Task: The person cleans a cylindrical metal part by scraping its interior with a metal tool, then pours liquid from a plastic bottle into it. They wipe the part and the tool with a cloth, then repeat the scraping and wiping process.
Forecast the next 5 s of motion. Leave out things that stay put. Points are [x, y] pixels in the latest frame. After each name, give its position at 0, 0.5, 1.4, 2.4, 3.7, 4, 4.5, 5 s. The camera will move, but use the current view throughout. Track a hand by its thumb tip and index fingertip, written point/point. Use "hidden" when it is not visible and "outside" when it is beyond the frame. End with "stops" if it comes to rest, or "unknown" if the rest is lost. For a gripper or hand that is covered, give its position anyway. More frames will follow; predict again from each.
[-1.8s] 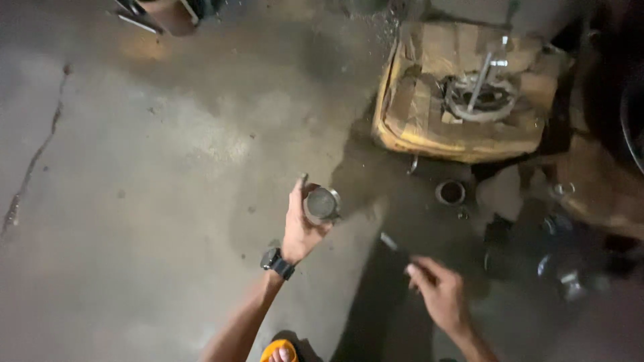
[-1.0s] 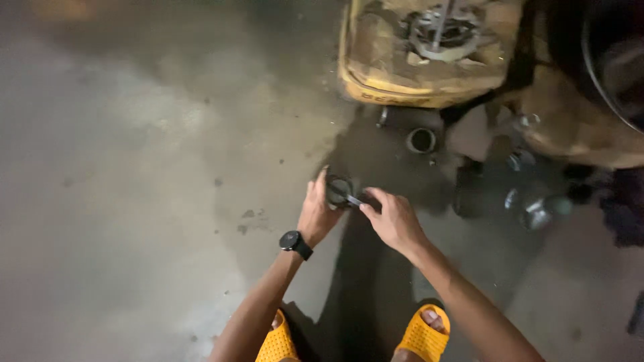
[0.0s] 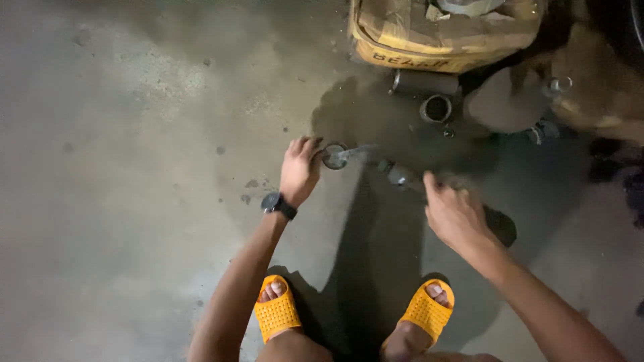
flat metal scraping tool: [357, 152] [376, 141] [334, 128] [333, 143] [332, 138] [332, 137] [328, 136] [310, 148]
plastic bottle with green cap: [443, 196] [433, 201] [437, 202] [435, 203] [444, 203] [444, 204] [462, 155] [461, 146]
left hand: [317, 157]/[320, 141] [373, 149]/[371, 137] [339, 126]/[335, 132] [341, 134]/[337, 128] [331, 130]/[337, 123] [330, 130]/[336, 124] [333, 134]/[335, 129] [306, 147]/[305, 150]
right hand: [428, 208]/[430, 174] [415, 204]/[410, 177] [415, 202]/[413, 185] [412, 205]/[410, 186] [420, 205]/[419, 186] [420, 199]/[416, 184] [435, 172]/[455, 153] [442, 168]/[467, 158]

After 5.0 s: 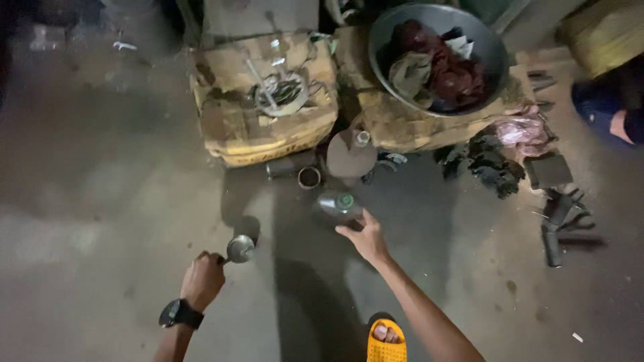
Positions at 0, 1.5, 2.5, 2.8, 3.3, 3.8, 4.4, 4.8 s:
flat metal scraping tool: [225, 260] [165, 201] [166, 275] [113, 265] [95, 216] [116, 306] [95, 297] [110, 312]
plastic bottle with green cap: [340, 208] [358, 208] stops
gray-brown cloth rag: [411, 76] [215, 196] [239, 165] [152, 163] [120, 265] [107, 272] [95, 268] [109, 251]
left hand: [219, 262]/[220, 265] [174, 226]/[186, 232] [183, 311]/[200, 304] [134, 285]/[151, 284] [152, 267]/[140, 260] [122, 311]/[127, 317] [101, 300]/[120, 306] [125, 292]/[137, 293]
right hand: [340, 228]/[357, 210] [214, 194]/[217, 161] [218, 110]/[252, 105] [193, 179]/[206, 188] [112, 246]/[112, 238] [89, 269]/[117, 256] [112, 298]/[107, 290] [109, 258]/[123, 256]

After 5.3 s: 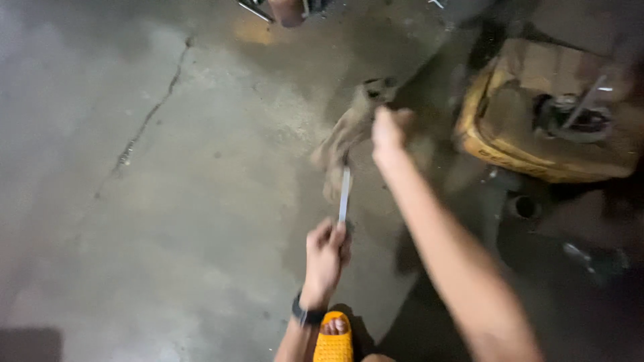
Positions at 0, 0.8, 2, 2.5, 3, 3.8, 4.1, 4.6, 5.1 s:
cylindrical metal cup: hidden hidden [416, 227] [417, 225] [419, 229] [439, 244] [440, 246] [438, 244] [433, 243]
flat metal scraping tool: [344, 199] [395, 179] [436, 228] [443, 221] [454, 233] [457, 241] [458, 236] [462, 230] [456, 227]
gray-brown cloth rag: [352, 129] [344, 186] stops
left hand: [337, 221]/[341, 235] [378, 223]/[380, 194] [416, 245]/[416, 201] [421, 243]/[410, 210] [423, 246]/[422, 216] [434, 264]/[440, 229] [435, 264]/[443, 230] [430, 257]/[437, 224] [414, 218]/[440, 229]
right hand: [371, 106]/[376, 113] [388, 196]/[379, 192] [443, 229]/[445, 225] [454, 224]/[458, 221] [465, 235]/[470, 233] [478, 249]/[476, 243] [479, 246]/[477, 237] [487, 242]/[487, 231] [479, 243]/[476, 232]

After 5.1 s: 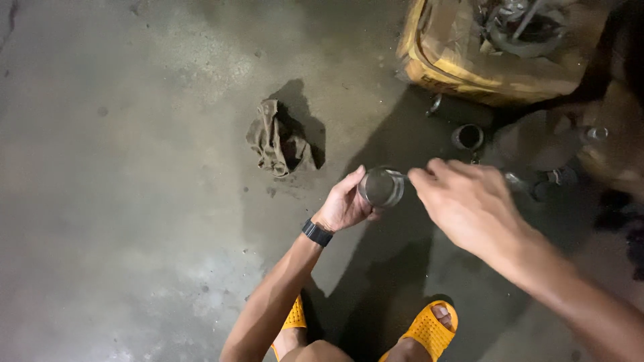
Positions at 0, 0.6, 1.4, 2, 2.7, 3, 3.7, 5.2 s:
flat metal scraping tool: [404, 176] [403, 177] [402, 179] [398, 190] [399, 190] [401, 185] [404, 173] [337, 140]
left hand: [359, 165]/[387, 174] [370, 163]/[376, 201] [369, 164]/[365, 200] [359, 162]/[372, 184] [386, 221]/[398, 165] [378, 209]/[384, 156] [377, 204]/[383, 155] [274, 147]/[260, 134]
right hand: [428, 191]/[425, 179] [426, 183]/[418, 174] [438, 180]/[422, 173] [415, 202]/[418, 195] [414, 205]/[415, 194] [444, 203]/[426, 174] [435, 189]/[433, 177] [353, 159]/[350, 156]

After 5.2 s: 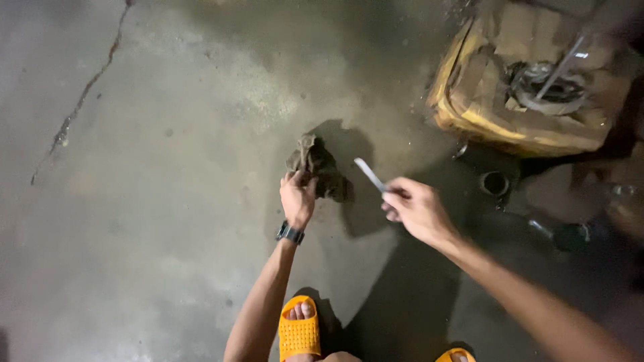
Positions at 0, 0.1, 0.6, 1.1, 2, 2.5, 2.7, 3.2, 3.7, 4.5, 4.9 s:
flat metal scraping tool: [373, 178] [348, 162] [303, 150] [321, 175] [332, 186] [364, 146] [339, 143] [366, 170] [324, 156] [418, 215] [423, 210]
gray-brown cloth rag: [315, 168] [319, 165] [320, 169] [302, 148] [319, 160] [320, 150] [321, 161] [320, 155] [326, 146] [324, 161] [334, 166]
left hand: [314, 180]/[302, 168] [309, 168]/[309, 169] [307, 156]/[315, 154] [280, 135]/[285, 133] [319, 157]/[321, 154] [309, 153]/[317, 149] [332, 161]/[336, 164] [305, 138]/[305, 145] [321, 162]/[325, 161] [317, 180]/[320, 181] [326, 199]/[323, 201]
right hand: [387, 196]/[384, 194] [364, 177]/[360, 176] [320, 167]/[322, 168] [330, 193]/[333, 204] [334, 190]/[334, 196] [375, 164]/[363, 179] [355, 159]/[353, 171] [374, 189]/[362, 196] [334, 181]/[336, 174] [432, 222]/[433, 219] [430, 218]/[433, 214]

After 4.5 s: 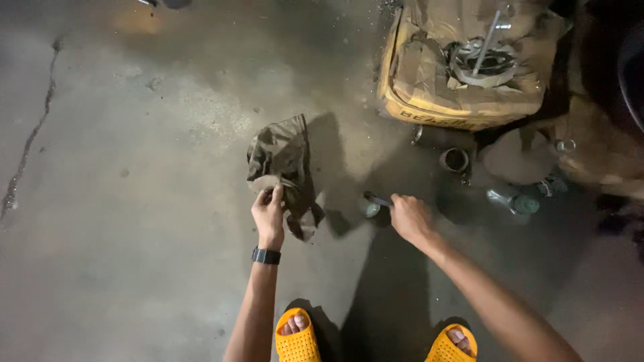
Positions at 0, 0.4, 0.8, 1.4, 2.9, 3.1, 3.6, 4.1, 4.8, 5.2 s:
flat metal scraping tool: [380, 201] [385, 196] [377, 193] [320, 189] [310, 185] [302, 178] [305, 185] [342, 262] [336, 294] [336, 294]
gray-brown cloth rag: [283, 169] [294, 171] [291, 175] [292, 173] [298, 177] [300, 178] [290, 172] [274, 158] [289, 173] [305, 154]
left hand: [277, 188]/[281, 189] [287, 204]/[285, 207] [295, 208]/[294, 197] [302, 174]/[308, 167] [290, 174]/[296, 174] [291, 171]/[296, 169] [293, 175]/[299, 177] [249, 164]/[254, 149] [259, 167]/[272, 159] [242, 161]/[282, 150]
right hand: [394, 206]/[395, 202] [392, 201]/[395, 197] [388, 203]/[390, 202] [325, 194]/[326, 197] [315, 189]/[319, 192] [315, 188]/[317, 189] [315, 186]/[313, 184] [351, 272]/[358, 271] [365, 150]/[365, 150] [384, 98]/[386, 89]

